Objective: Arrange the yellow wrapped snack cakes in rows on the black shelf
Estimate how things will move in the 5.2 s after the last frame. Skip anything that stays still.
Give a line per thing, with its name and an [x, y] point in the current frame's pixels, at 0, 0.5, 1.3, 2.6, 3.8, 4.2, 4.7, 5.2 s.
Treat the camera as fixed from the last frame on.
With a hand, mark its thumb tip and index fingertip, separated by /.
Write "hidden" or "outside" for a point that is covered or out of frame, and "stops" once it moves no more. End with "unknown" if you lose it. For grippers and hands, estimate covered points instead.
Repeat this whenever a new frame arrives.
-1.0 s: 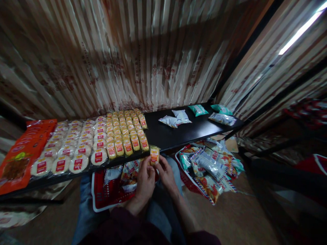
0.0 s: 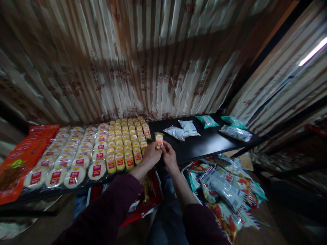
yellow wrapped snack cake: [159, 141] [153, 135] [149, 135] [148, 134] [148, 138] stops
yellow wrapped snack cake: hidden hidden hidden hidden hidden hidden [140, 184] [135, 191]
left hand: [161, 151]/[162, 147] [154, 145]/[158, 144] [153, 141]/[153, 141] [153, 140]/[152, 140] [139, 188]/[141, 181] [144, 179]/[147, 177] [136, 188]/[136, 186] [129, 191]/[129, 189]
right hand: [161, 145]/[161, 141] [155, 139]/[155, 136] [153, 140]/[152, 138] [153, 134]/[151, 132] unknown

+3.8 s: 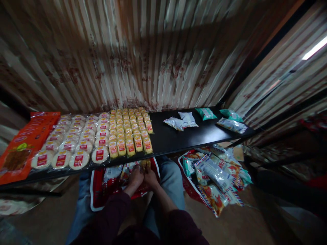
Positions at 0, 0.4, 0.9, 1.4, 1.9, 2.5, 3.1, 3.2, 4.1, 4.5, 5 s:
yellow wrapped snack cake: hidden hidden [140, 168] [136, 174] [137, 175] [137, 176] [136, 178] [136, 178] [136, 175] [140, 174] [139, 176]
left hand: [140, 171]/[141, 166] [144, 164]/[146, 163] [137, 172]/[137, 170] [130, 174]/[130, 172] [132, 175]/[131, 174] [131, 174]/[129, 172] [130, 176]/[128, 176] [130, 176]/[128, 176] [133, 180]/[133, 177] [137, 188]/[144, 187] [131, 185]/[137, 184]

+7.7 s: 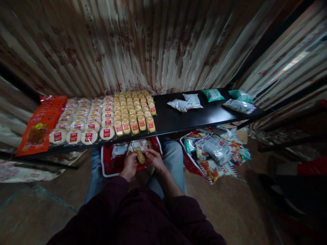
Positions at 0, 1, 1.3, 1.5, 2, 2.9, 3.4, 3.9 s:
yellow wrapped snack cake: [141, 156] [155, 148] [160, 140] [162, 138] [168, 125] [159, 109] [157, 109] [156, 110]
left hand: [138, 155]/[138, 153] [152, 150]/[151, 145] [157, 147]/[158, 141] [159, 144]/[160, 138] [165, 132]/[167, 126] [161, 120]/[160, 114] [161, 117]/[160, 113] [160, 117]/[159, 114]
right hand: [145, 153]/[144, 153] [158, 150]/[157, 144] [164, 144]/[162, 138] [165, 141]/[164, 136] [169, 129]/[168, 125] [160, 115]/[160, 112] [158, 115]/[158, 112] [158, 114]/[157, 111]

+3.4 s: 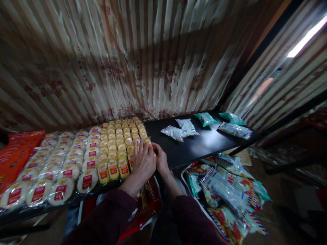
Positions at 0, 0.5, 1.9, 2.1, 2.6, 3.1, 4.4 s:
left hand: [153, 154]/[152, 148] [152, 154]/[151, 148] [153, 154]/[151, 149] [152, 154]/[151, 150] [153, 157]/[151, 152] [149, 156]/[150, 153] [158, 191]/[161, 184]
right hand: [150, 149]/[150, 145] [149, 148]/[148, 144] [149, 131]/[144, 130] [150, 132]/[145, 130] [156, 138]/[151, 135] [155, 139]/[149, 137] [167, 162]/[159, 157]

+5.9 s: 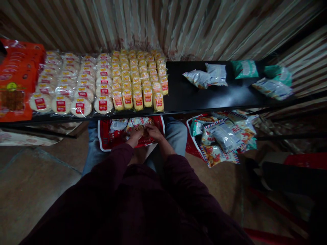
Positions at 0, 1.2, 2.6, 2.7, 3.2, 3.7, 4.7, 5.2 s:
yellow wrapped snack cake: [145, 131] [144, 130] [141, 131] [140, 131] [140, 133] [136, 136] [145, 132] [164, 130]
left hand: [142, 130]/[142, 128] [140, 134]/[140, 130] [136, 130]/[133, 130] [137, 131]/[134, 130] [139, 131]/[136, 130] [135, 135]/[134, 129] [146, 132]/[141, 132] [157, 135]/[160, 131]
right hand: [146, 128]/[143, 125] [145, 131]/[147, 124] [147, 133]/[147, 131] [147, 134]/[147, 131] [146, 135]/[143, 132] [146, 136]/[144, 131] [149, 140]/[148, 132] [167, 133]/[164, 127]

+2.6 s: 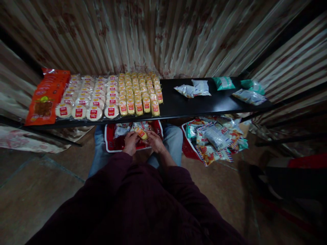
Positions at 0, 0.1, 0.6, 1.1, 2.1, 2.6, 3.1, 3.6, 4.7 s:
yellow wrapped snack cake: [142, 133] [140, 133] [141, 134] [138, 137] [145, 132] [160, 129] [171, 111] [169, 101] [163, 97]
left hand: [137, 133]/[134, 132] [138, 133]/[135, 133] [139, 133]/[137, 132] [137, 138]/[135, 132] [146, 132]/[141, 134] [154, 133]/[157, 130] [165, 120]/[170, 113] [165, 115]/[169, 106] [162, 111]/[165, 103]
right hand: [147, 133]/[147, 133] [147, 134]/[146, 133] [146, 135]/[143, 133] [145, 135]/[144, 132] [148, 138]/[147, 133] [162, 131]/[160, 127] [172, 115]/[170, 111] [170, 104]/[168, 103] [165, 100]/[164, 99]

